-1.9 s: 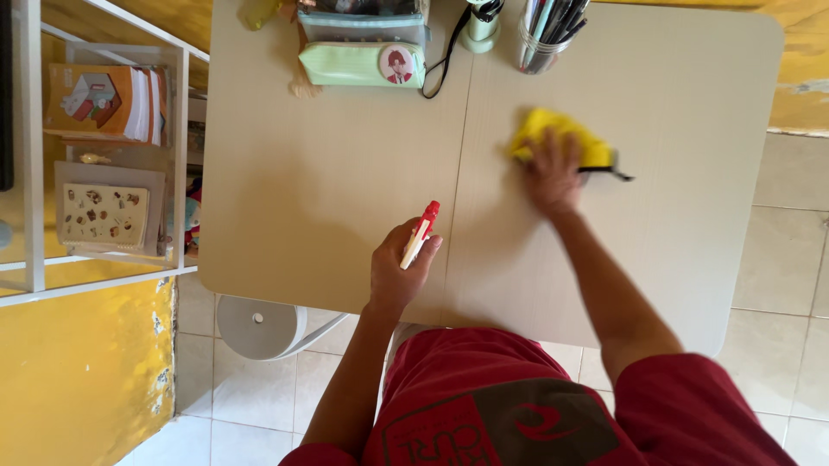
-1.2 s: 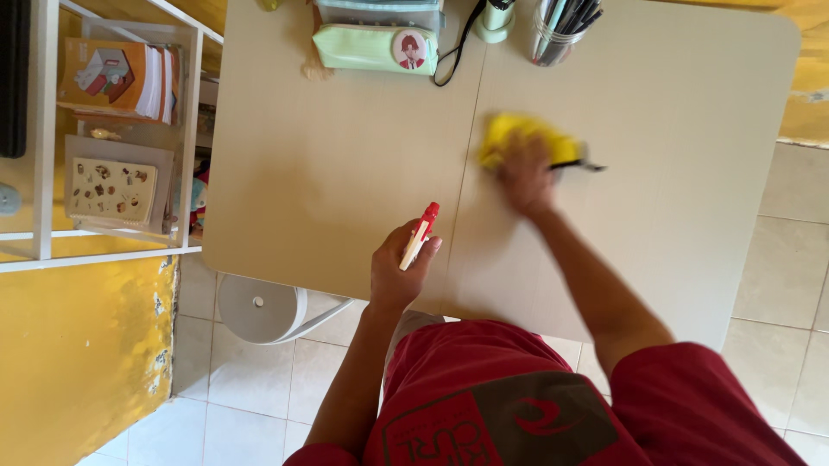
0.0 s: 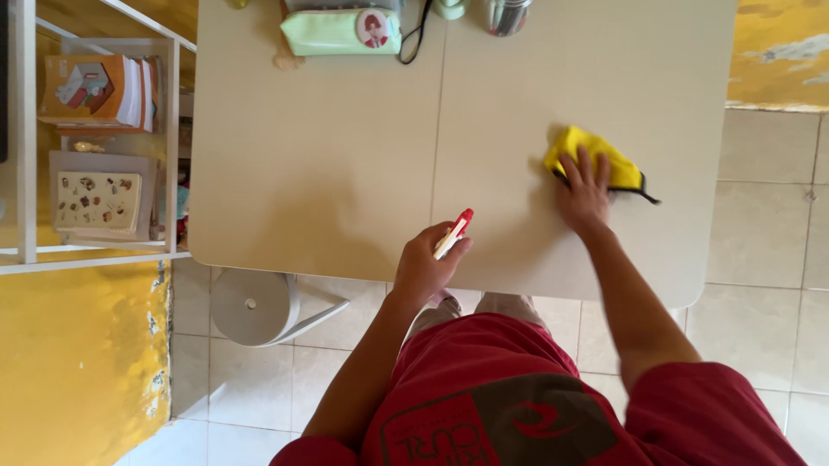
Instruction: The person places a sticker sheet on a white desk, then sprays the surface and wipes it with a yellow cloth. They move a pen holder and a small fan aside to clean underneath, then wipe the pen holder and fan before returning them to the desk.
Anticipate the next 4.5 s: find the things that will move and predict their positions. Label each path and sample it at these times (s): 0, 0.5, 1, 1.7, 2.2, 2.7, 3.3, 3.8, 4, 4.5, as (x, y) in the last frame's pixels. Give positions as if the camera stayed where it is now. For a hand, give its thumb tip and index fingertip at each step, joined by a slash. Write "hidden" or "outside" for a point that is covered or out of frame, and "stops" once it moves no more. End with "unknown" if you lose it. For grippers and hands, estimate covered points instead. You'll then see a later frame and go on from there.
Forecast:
yellow cloth with black trim: (593, 159) (620, 204) (534, 220) (537, 226) (612, 95) (668, 94) (641, 106) (570, 30) (540, 85) (638, 63)
white spray bottle with red nozzle: (449, 239) (527, 215) (504, 183) (478, 144) (481, 141) (481, 139) (481, 129) stops
left hand: (468, 241)/(456, 229) (546, 215)/(528, 214) (522, 175)/(507, 166) (483, 127)/(455, 116) (486, 125)/(459, 115) (486, 126)/(460, 116) (486, 122)/(461, 112) (483, 125)/(460, 111) (484, 126)/(463, 111) (487, 121)/(463, 105)
right hand: (557, 190)/(559, 160) (595, 235)/(589, 207) (537, 249)/(523, 231) (542, 249)/(529, 229) (581, 128)/(589, 101) (632, 121)/(633, 96) (605, 137)/(609, 105) (539, 58)/(544, 30) (518, 122)/(513, 92) (598, 96)/(603, 70)

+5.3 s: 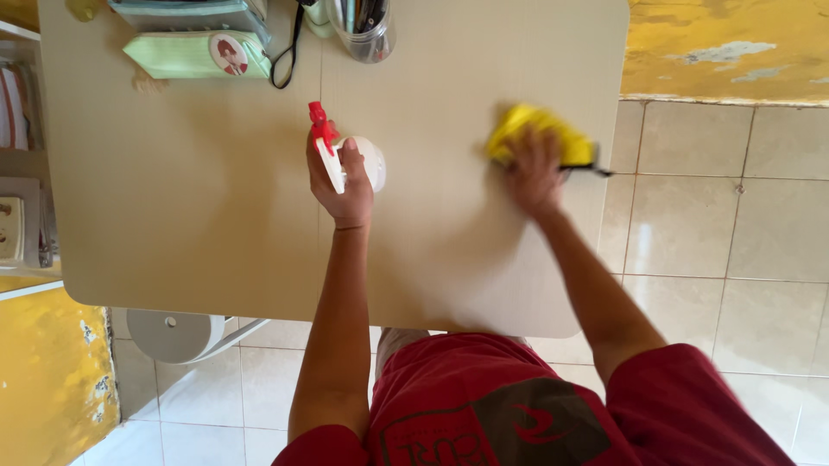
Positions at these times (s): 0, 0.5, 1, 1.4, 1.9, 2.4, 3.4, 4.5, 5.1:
yellow cloth with black trim: (540, 137) (574, 222) (553, 271) (495, 251) (499, 224) (565, 193) (469, 246) (435, 204) (431, 180)
white spray bottle with red nozzle: (347, 158) (346, 200) (341, 218) (336, 219) (344, 222) (354, 230) (307, 227) (265, 186) (268, 177)
left hand: (349, 139)/(321, 122) (347, 182)/(322, 161) (343, 199)/(322, 183) (340, 201)/(315, 185) (347, 208)/(321, 190) (361, 215)/(336, 196) (303, 210)/(288, 194) (262, 167)/(243, 149) (265, 160)/(245, 142)
right hand: (505, 178)/(507, 149) (539, 253)/(539, 225) (520, 300)/(513, 271) (474, 280)/(470, 252) (468, 253)/(470, 223) (518, 221)/(524, 193) (465, 281)/(442, 261) (421, 237)/(408, 209) (415, 221)/(404, 191)

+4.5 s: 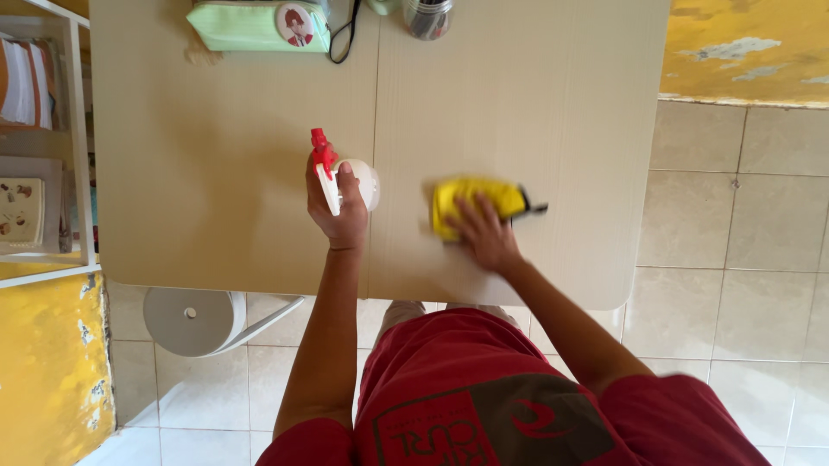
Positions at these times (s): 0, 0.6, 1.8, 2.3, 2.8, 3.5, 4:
yellow cloth with black trim: (477, 205) (474, 182) (492, 83) (548, 3) (499, 126) (486, 167) (471, 103)
white spray bottle with red nozzle: (345, 181) (345, 173) (365, 114) (368, 106) (370, 110) (355, 110) (356, 109)
left hand: (345, 163)/(324, 145) (346, 157)/(324, 140) (371, 104)/(351, 84) (375, 97)/(354, 80) (378, 101)/(353, 82) (357, 98)/(335, 78) (358, 97)/(335, 76)
right hand: (462, 236)/(451, 209) (457, 221)/(447, 193) (467, 126)/(461, 95) (503, 30)/(513, 2) (479, 162)/(470, 133) (473, 204)/(457, 179) (451, 141)/(440, 107)

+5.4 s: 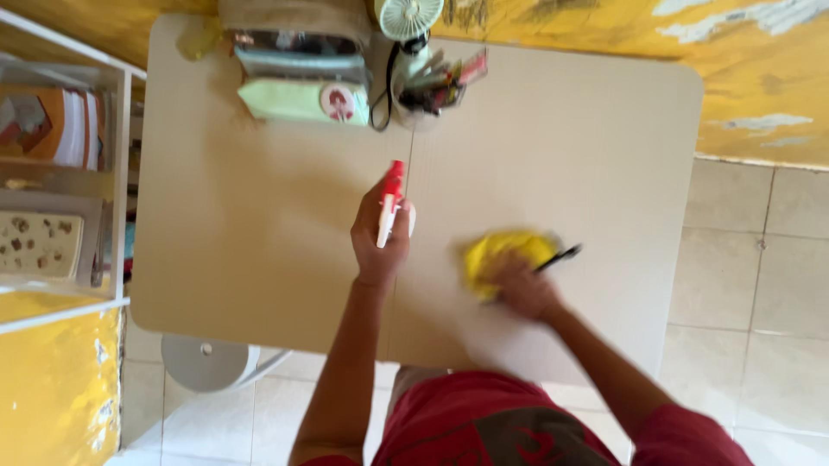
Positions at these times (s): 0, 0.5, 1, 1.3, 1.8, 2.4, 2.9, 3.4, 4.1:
yellow cloth with black trim: (509, 259) (474, 263) (495, 242) (448, 266) (469, 214) (463, 201) (479, 237) (442, 283) (447, 252)
white spray bottle with red nozzle: (392, 214) (417, 322) (419, 323) (364, 278) (324, 250) (319, 245) (322, 244) (315, 232) (323, 245)
left hand: (404, 202)/(390, 177) (432, 326)/(426, 310) (435, 326)/(428, 311) (378, 273)/(364, 254) (328, 235)/(311, 220) (326, 235)/(304, 217) (329, 231)/(306, 213) (336, 237)/(288, 205) (417, 147)/(398, 117)
right hand: (498, 292)/(482, 270) (472, 284)/(463, 267) (505, 242)/(495, 227) (441, 305)/(430, 285) (438, 258)/(436, 230) (431, 244)/(426, 217) (454, 279)/(443, 252) (444, 323)/(420, 305) (445, 291)/(429, 270)

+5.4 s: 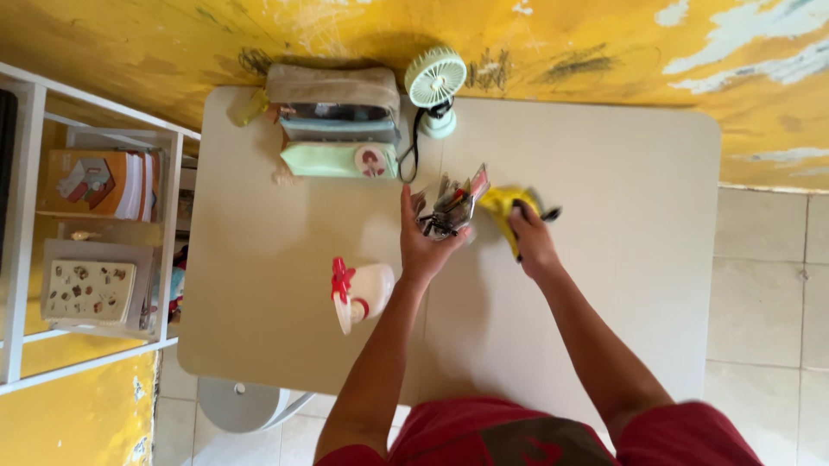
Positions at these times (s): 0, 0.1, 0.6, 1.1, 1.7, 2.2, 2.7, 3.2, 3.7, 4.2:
yellow cloth with black trim: (509, 211) (501, 247) (486, 279) (493, 336) (494, 360) (483, 373) (475, 333) (502, 340) (543, 329) (528, 353)
clear pen holder with pens and rulers: (444, 217) (451, 227) (461, 334) (445, 378) (443, 388) (439, 383) (445, 401) (435, 378) (480, 396) (461, 396)
left hand: (466, 231)/(407, 186) (474, 247)/(415, 197) (485, 380)/(423, 280) (468, 420)/(392, 318) (464, 432)/(382, 316) (455, 430)/(403, 313) (462, 456)/(379, 325) (472, 421)/(365, 336) outside/(455, 337) (489, 449)/(443, 341)
right hand: (508, 214)/(504, 203) (515, 242)/(504, 226) (511, 268)/(473, 261) (509, 319)/(476, 310) (502, 393)/(492, 382) (487, 404)/(480, 388) (493, 322)/(452, 312) (497, 399)/(494, 334) (548, 354)/(519, 304) (533, 389)/(514, 377)

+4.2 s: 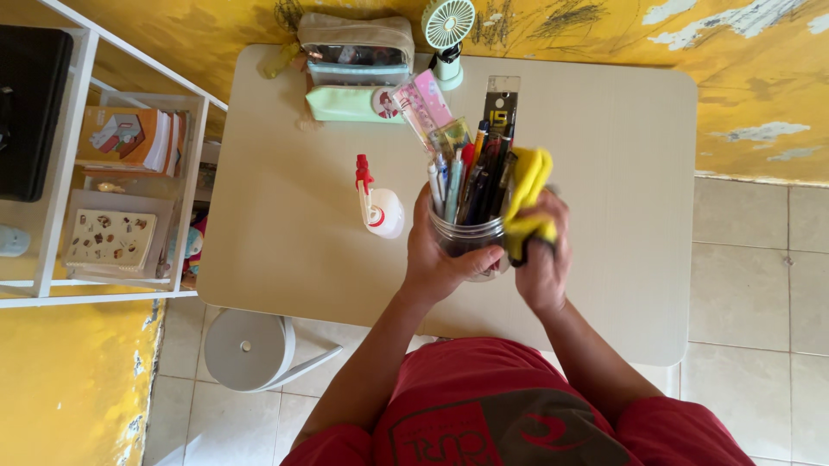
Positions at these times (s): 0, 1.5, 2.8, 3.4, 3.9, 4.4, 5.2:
yellow cloth with black trim: (527, 201) (516, 190) (518, 189) (498, 204) (512, 195) (542, 199) (497, 253)
clear pen holder with pens and rulers: (471, 229) (471, 235) (473, 230) (460, 217) (464, 225) (483, 235) (477, 197)
left hand: (495, 255)/(458, 181) (500, 261)/(442, 182) (487, 260)/(443, 185) (495, 245)/(429, 186) (491, 256)/(432, 178) (486, 271)/(446, 178) (486, 241)/(441, 143)
right hand: (532, 236)/(515, 220) (519, 234)/(511, 210) (530, 227)/(515, 214) (492, 248)/(481, 232) (512, 239)/(501, 225) (551, 204)/(522, 176) (544, 209)/(497, 194)

